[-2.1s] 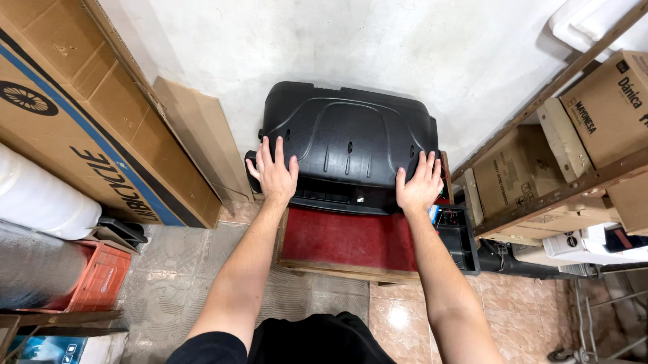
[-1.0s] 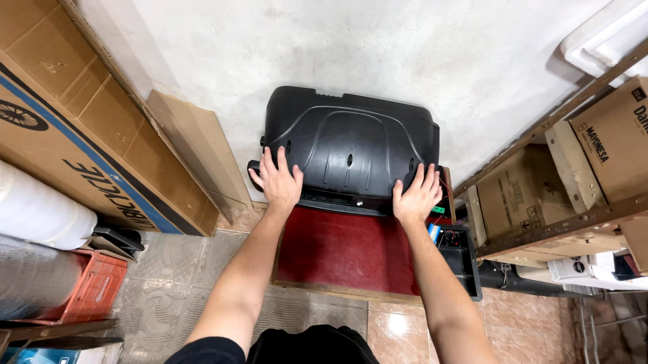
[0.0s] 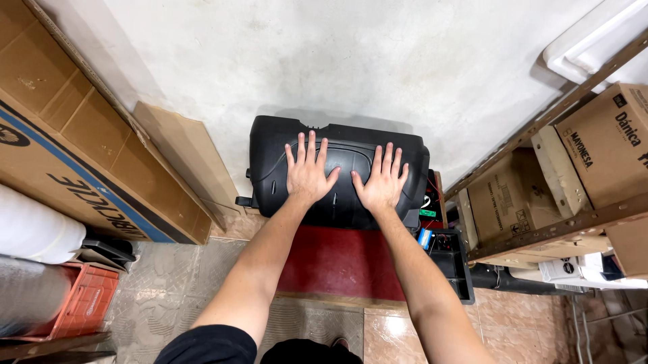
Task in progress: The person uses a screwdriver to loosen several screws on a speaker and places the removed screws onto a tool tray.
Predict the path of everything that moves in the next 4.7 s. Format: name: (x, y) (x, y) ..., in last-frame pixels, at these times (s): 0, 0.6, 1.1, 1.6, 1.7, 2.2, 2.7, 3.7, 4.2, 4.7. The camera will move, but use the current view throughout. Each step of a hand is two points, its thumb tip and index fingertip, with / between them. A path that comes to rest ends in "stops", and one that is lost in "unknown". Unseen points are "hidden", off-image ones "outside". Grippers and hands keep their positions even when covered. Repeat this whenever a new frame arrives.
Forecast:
black portable speaker: (338, 173) (338, 196) (339, 204) (339, 205) (340, 205) (338, 199) (337, 199) (333, 225) (334, 231) (333, 231)
left hand: (340, 168)/(326, 139) (339, 199)/(324, 168) (341, 213)/(326, 183) (339, 219)/(326, 189) (340, 219)/(326, 189) (336, 215)/(325, 185) (335, 221)/(324, 191) (310, 251)/(309, 203) (311, 283)/(315, 238) (308, 287)/(315, 249)
right hand: (352, 173)/(379, 146) (351, 199)/(380, 174) (352, 214)/(383, 189) (351, 224)/(380, 199) (351, 223)/(380, 199) (348, 213)/(370, 156) (368, 213)/(369, 150) (356, 266)/(366, 219) (357, 289)/(366, 252) (354, 290)/(359, 260)

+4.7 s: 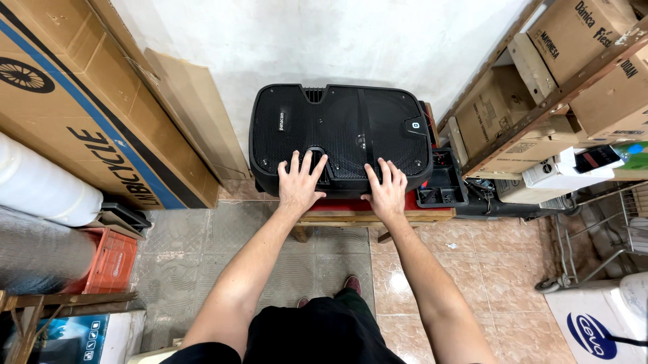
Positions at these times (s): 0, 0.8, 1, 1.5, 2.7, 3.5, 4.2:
red-handled screwdriver: (426, 180) (426, 180) (426, 180) (426, 180) (416, 185) (436, 173) (459, 125)
left hand: (322, 196)/(326, 156) (322, 188)/(329, 150) (322, 189)/(328, 152) (340, 194)/(328, 158) (398, 156)/(391, 139) (400, 156)/(394, 140) (409, 155)/(415, 148)
right hand: (363, 197)/(365, 163) (363, 188)/(366, 157) (363, 188)/(366, 158) (365, 194)/(366, 164) (410, 187)/(414, 181) (431, 178)/(437, 174) (450, 127)/(455, 125)

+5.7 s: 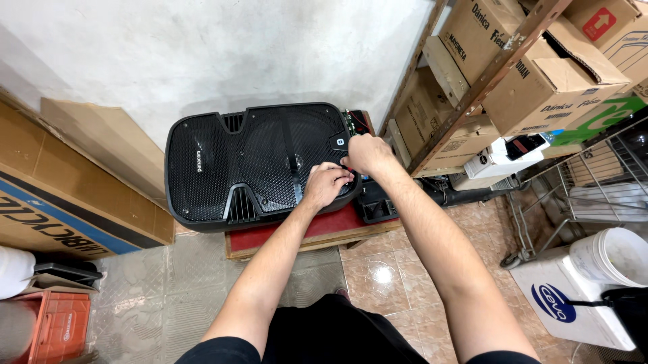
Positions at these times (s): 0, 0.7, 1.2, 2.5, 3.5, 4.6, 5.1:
right hand: (345, 157)/(356, 155) (351, 170)/(357, 165) (342, 175)/(348, 162) (336, 160)/(358, 151) (349, 168)/(348, 167) (355, 166)/(354, 158) (350, 158)/(358, 157)

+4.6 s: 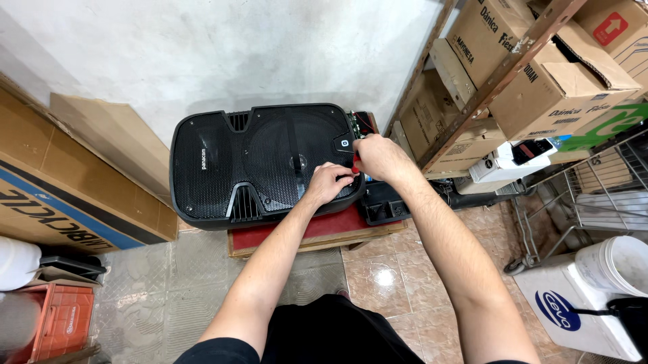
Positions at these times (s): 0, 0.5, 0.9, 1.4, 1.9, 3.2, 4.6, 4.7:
red-handled screwdriver: (356, 166) (358, 167) (356, 165) (356, 166) (356, 165) (360, 165) (376, 167) (382, 166)
small metal screw: hidden hidden hidden hidden hidden (345, 183) (366, 175) hidden
left hand: (354, 179)/(355, 174) (355, 179)/(356, 175) (354, 179)/(355, 175) (354, 178)/(355, 174) (354, 180)/(353, 175) (352, 185)/(349, 181) (362, 171)/(360, 162) (353, 171)/(344, 154)
right hand: (358, 164)/(358, 156) (353, 156)/(362, 155) (343, 152)/(363, 151) (347, 158)/(365, 153) (349, 162)/(362, 155) (362, 160)/(366, 159) (368, 175)/(367, 170) (374, 173)/(373, 169)

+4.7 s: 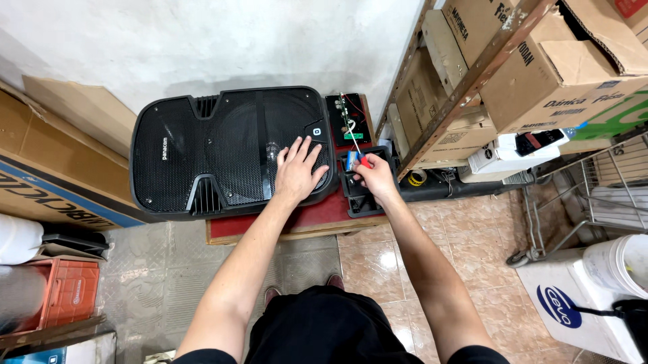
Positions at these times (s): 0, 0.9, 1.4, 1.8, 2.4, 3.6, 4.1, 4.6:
red-handled screwdriver: (362, 159) (383, 172) (366, 134) (345, 110) (319, 68) (308, 73) stops
left hand: (327, 165)/(319, 146) (325, 168)/(319, 148) (327, 167)/(320, 148) (301, 126)/(304, 116) (317, 89)/(323, 84) stops
right hand: (353, 166)/(353, 162) (375, 175)/(377, 177) (365, 134)/(360, 133) (342, 111)/(347, 102) (309, 71)/(318, 62) (293, 65)/(312, 68) (306, 73)/(316, 68) (309, 79)/(306, 75)

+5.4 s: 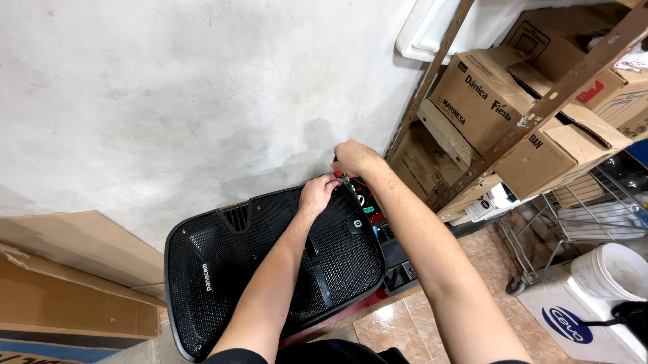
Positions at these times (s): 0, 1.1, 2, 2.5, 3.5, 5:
right hand: (331, 166)/(340, 164) (344, 168)/(336, 164) (343, 167)/(334, 168) (330, 165)/(341, 159) (332, 166)/(342, 164) (337, 167)/(345, 162)

